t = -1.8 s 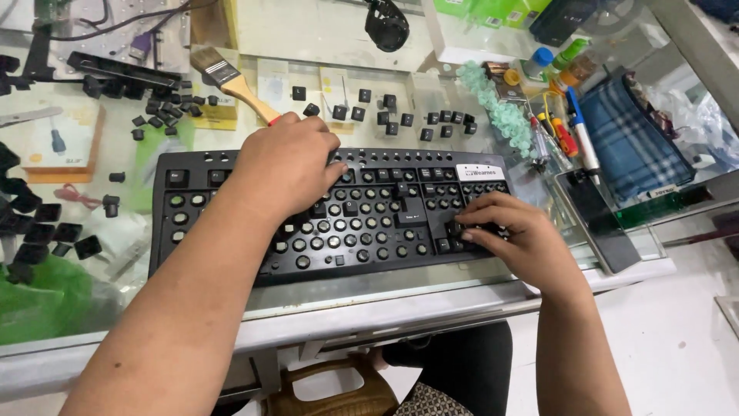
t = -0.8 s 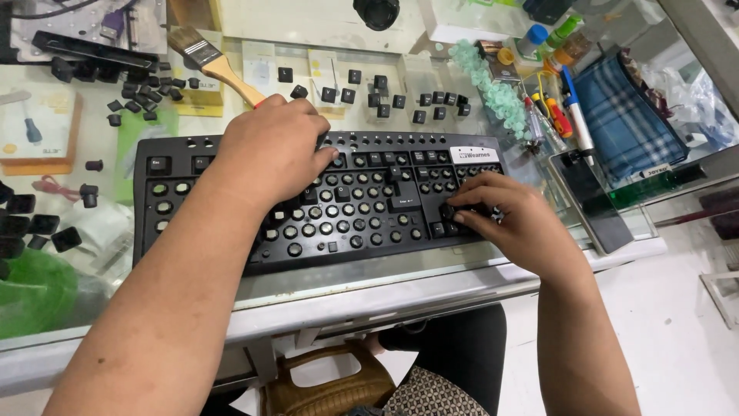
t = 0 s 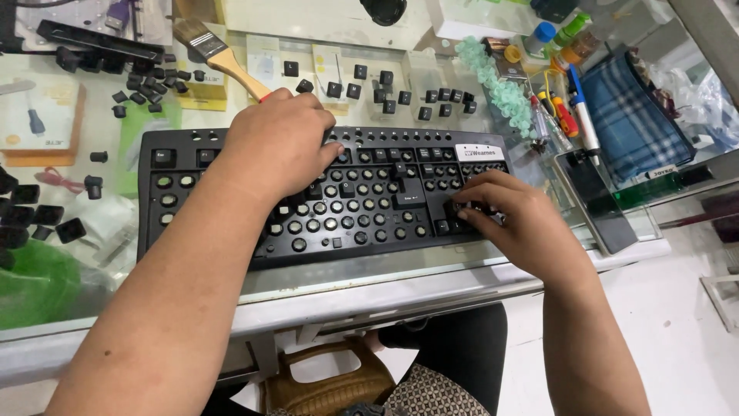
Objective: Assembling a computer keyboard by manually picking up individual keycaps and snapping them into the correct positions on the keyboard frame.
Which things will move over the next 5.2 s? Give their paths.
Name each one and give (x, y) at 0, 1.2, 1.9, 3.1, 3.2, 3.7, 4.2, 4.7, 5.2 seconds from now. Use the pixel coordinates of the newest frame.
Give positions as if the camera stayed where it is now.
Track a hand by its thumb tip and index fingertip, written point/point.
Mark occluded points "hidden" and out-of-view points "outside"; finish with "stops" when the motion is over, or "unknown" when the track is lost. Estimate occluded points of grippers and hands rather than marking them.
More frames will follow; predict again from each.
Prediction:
black keycap: (451, 209) (451, 210) (450, 207) (496, 190) (498, 187) (491, 192) (464, 207) (463, 205) (458, 206)
right hand: (460, 211)/(454, 200) (462, 217)/(455, 204) (454, 207)/(449, 199) (498, 197)/(500, 177) (499, 196)/(501, 178) (488, 205)/(493, 180) (470, 218)/(460, 194) (467, 217)/(465, 180) (468, 213)/(453, 192)

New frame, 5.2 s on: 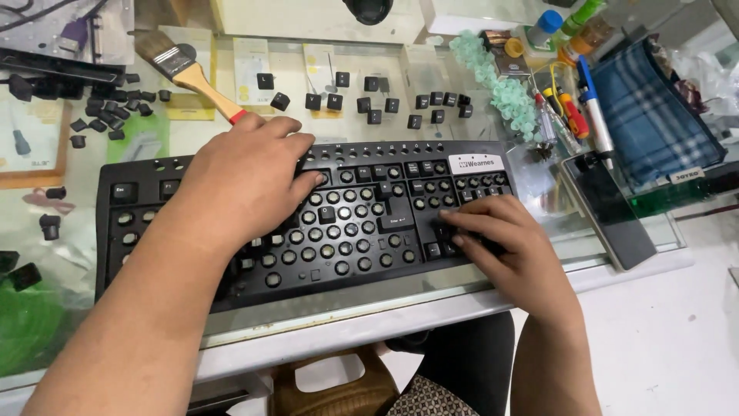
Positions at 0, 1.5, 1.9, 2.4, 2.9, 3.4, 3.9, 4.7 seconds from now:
right hand: (458, 238)/(442, 214) (453, 241)/(457, 229) (453, 241)/(451, 231) (455, 237)/(452, 230) (463, 236)/(448, 226) (477, 255)/(468, 233) (470, 252)/(471, 239) (461, 272)/(474, 240)

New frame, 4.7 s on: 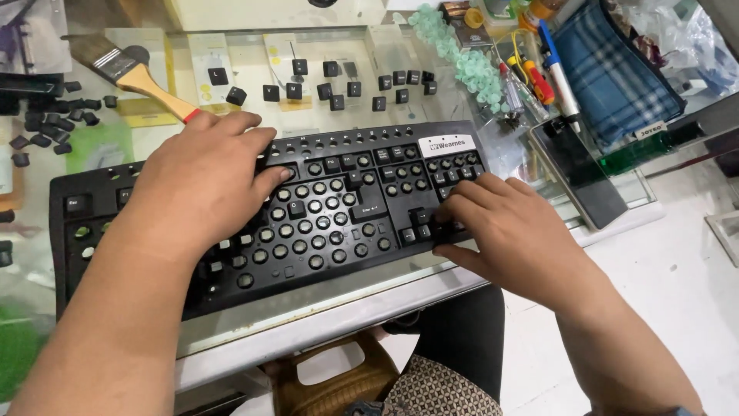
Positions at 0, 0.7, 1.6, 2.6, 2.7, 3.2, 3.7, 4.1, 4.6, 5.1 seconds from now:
left hand: (284, 173)/(266, 148) (284, 175)/(267, 147) (275, 178)/(267, 142) (279, 157)/(281, 128) (208, 75)/(213, 53) outside outside outside outside (74, 327)/(92, 268)
right hand: (433, 252)/(443, 219) (431, 255)/(444, 219) (429, 235)/(432, 206) (506, 198)/(504, 180) (509, 201)/(509, 180) (527, 195)/(526, 171) (489, 179)/(486, 159) (531, 193)/(524, 174) (545, 200)/(534, 191) (482, 228)/(492, 213)

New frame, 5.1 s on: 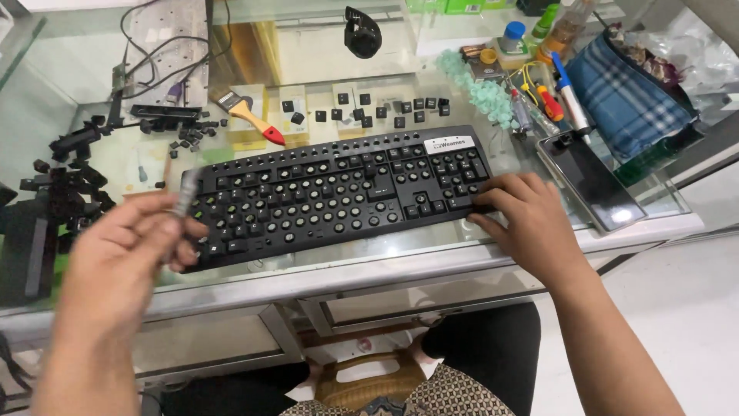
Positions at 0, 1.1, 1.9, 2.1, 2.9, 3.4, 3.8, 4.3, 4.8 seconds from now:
black keyboard: (339, 194) (334, 193) (338, 192) (332, 194) (332, 195) (293, 150) (297, 136) (301, 120) (294, 133)
metal tweezers: (184, 202) (398, 221) (371, 215) (357, 162) (361, 150) (406, 180) (411, 134) (412, 121) (384, 163)
left hand: (171, 232)/(185, 203) (390, 237)/(381, 218) (388, 228)/(354, 225) (353, 178)/(355, 151) (381, 165)/(365, 160) (393, 188)/(396, 172) (399, 144)/(393, 127) (399, 126)/(395, 125) (394, 185)/(360, 189)
right hand: (469, 218)/(478, 205) (429, 219)/(414, 191) (425, 225)/(412, 198) (423, 232)/(410, 206) (423, 232)/(422, 193) (427, 144)/(417, 122) unknown

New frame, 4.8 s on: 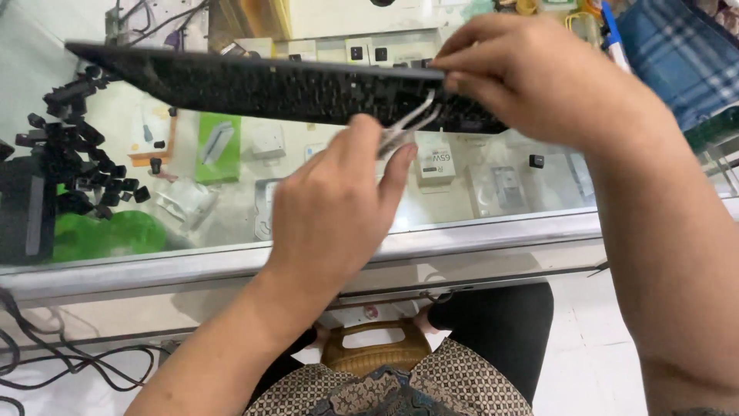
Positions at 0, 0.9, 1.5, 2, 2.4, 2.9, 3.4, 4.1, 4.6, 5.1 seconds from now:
black keyboard: (303, 90) (323, 176) stops
metal tweezers: (404, 125) (351, 224) (348, 230) stops
black keycap: (536, 161) (536, 161) (525, 166) (452, 201) (429, 193) (413, 187) stops
left hand: (414, 152)/(375, 155) (348, 234)/(341, 209) (339, 236)/(335, 212) (341, 235)/(335, 211) (338, 234)/(335, 211) (337, 235)/(335, 211) (338, 237)/(335, 212) stops
right hand: (448, 84)/(435, 74) (529, 144)/(523, 136) (529, 168)/(529, 153) (456, 215)/(469, 196) (438, 205)/(431, 184) (424, 195)/(413, 180) (424, 193)/(415, 188) (426, 195)/(424, 194) stops

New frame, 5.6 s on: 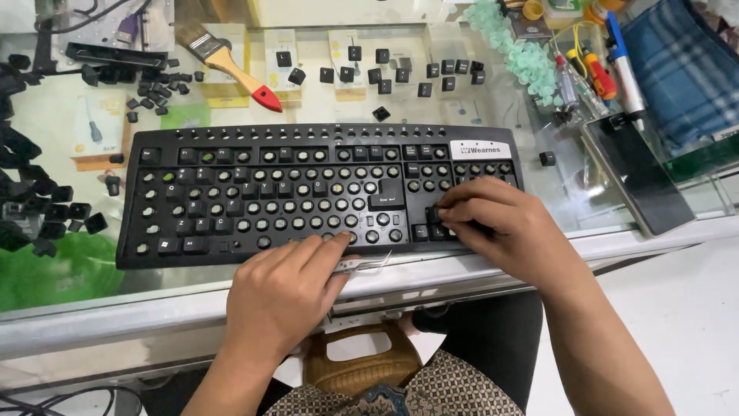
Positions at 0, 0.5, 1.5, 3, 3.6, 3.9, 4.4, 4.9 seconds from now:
black keycap: (434, 215) (432, 216) (436, 214) (436, 207) (416, 232) (418, 234) (418, 233) (532, 206)
left hand: (347, 269)/(344, 241) (346, 268)/(344, 241) (343, 268)/(344, 239) (346, 270)/(343, 241) (345, 273)/(341, 243) (348, 271)/(343, 242) (347, 270)/(345, 238) (362, 259)/(350, 246)
right hand: (445, 226)/(445, 223) (448, 223)/(444, 224) (453, 226)/(461, 181) (446, 223)/(437, 182) (428, 246)/(424, 225) (428, 247)/(436, 219) (429, 241)/(427, 222) (541, 212)/(537, 195)

